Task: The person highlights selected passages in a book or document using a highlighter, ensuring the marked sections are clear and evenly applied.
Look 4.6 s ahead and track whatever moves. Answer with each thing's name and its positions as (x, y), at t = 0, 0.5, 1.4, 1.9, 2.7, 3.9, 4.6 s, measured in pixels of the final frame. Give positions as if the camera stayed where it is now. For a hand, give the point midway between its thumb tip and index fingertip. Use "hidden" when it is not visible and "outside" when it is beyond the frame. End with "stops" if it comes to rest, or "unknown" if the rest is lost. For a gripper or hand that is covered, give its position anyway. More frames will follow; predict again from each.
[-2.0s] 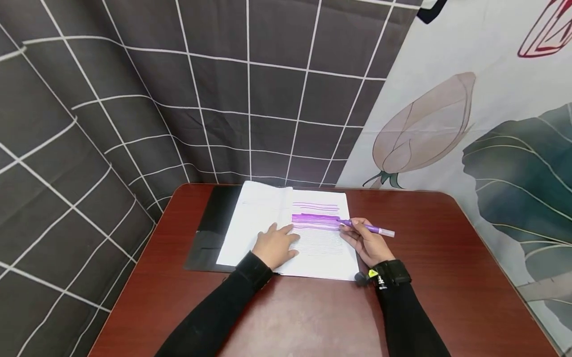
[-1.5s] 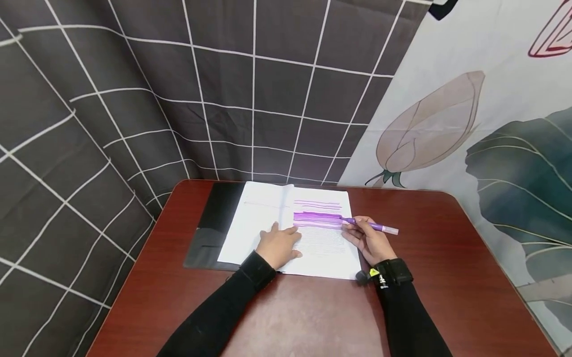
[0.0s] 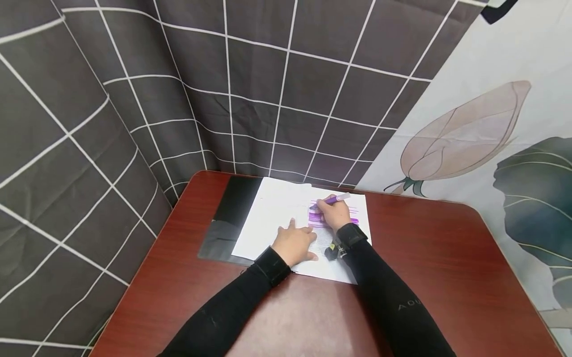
purple highlighter: (331, 200) (330, 199) (335, 200) (335, 200) (339, 201) (345, 202) (350, 203)
right hand: (324, 204) (323, 205) (327, 206) (328, 206) (330, 207) (337, 208) (341, 209)

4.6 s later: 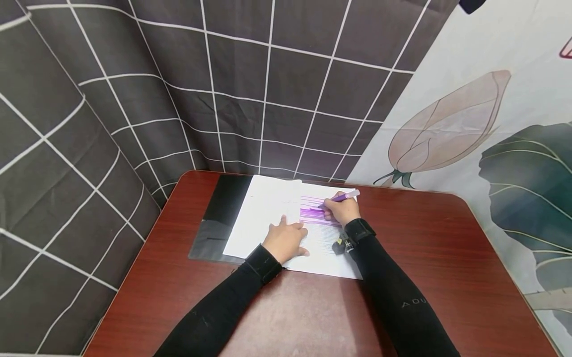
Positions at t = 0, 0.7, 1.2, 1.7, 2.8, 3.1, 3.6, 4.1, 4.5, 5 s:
purple highlighter: (340, 198) (345, 200) (348, 200) (352, 200) (363, 203) (368, 204) (373, 204) (372, 202) (367, 204) (354, 204)
right hand: (331, 204) (337, 206) (339, 206) (343, 205) (354, 207) (359, 208) (363, 208) (360, 199) (356, 201) (342, 201)

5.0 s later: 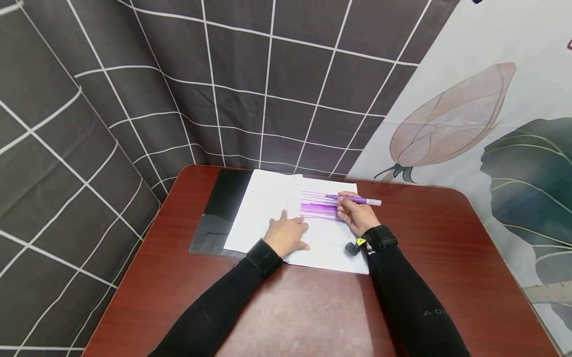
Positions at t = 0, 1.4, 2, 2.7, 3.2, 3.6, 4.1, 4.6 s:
purple highlighter: (355, 199) (321, 193) (325, 194) (332, 194) (337, 195) (342, 196) (347, 197) (351, 197)
right hand: (344, 196) (313, 198) (317, 200) (323, 200) (328, 201) (332, 201) (337, 202) (341, 203)

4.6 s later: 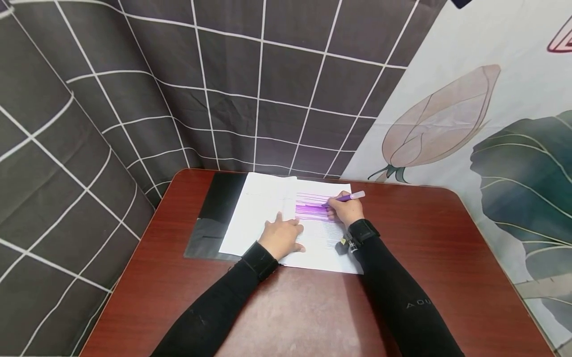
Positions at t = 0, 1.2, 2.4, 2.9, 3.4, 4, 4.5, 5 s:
purple highlighter: (345, 198) (355, 201) (366, 202) (376, 207) (379, 214) (395, 223) stops
left hand: (307, 239) (307, 240) (307, 240) (307, 240) (306, 239) (325, 268) (323, 255) (327, 248)
right hand: (335, 204) (345, 205) (354, 206) (363, 207) (367, 209) (386, 211) stops

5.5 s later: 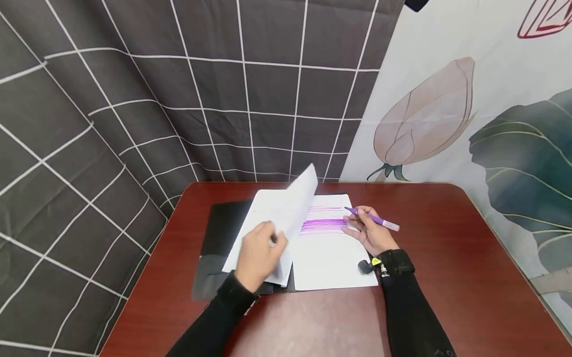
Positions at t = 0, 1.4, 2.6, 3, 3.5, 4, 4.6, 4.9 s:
purple highlighter: (373, 218) (361, 221) (324, 196) (317, 198) (314, 198) (315, 198) (321, 197) (324, 197)
left hand: (280, 240) (293, 259) (311, 245) stops
right hand: (361, 211) (350, 214) (316, 201) (310, 204) (308, 203) (309, 203) (314, 204) (317, 203)

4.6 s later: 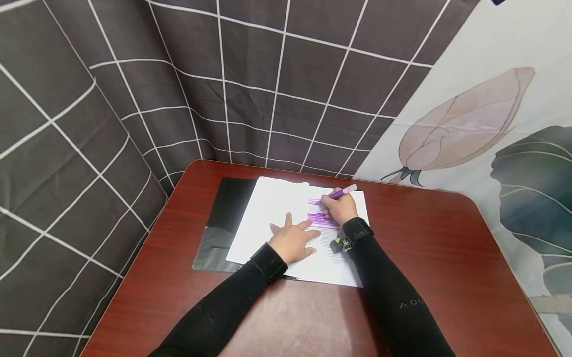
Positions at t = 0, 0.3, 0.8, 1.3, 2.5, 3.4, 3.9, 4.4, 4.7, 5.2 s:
purple highlighter: (337, 194) (340, 194) (343, 196) (350, 196) (365, 198) (374, 199) (376, 198) (344, 197) (339, 197) (330, 196)
right hand: (329, 200) (332, 200) (335, 201) (341, 202) (354, 203) (365, 204) (366, 203) (337, 201) (330, 201) (323, 201)

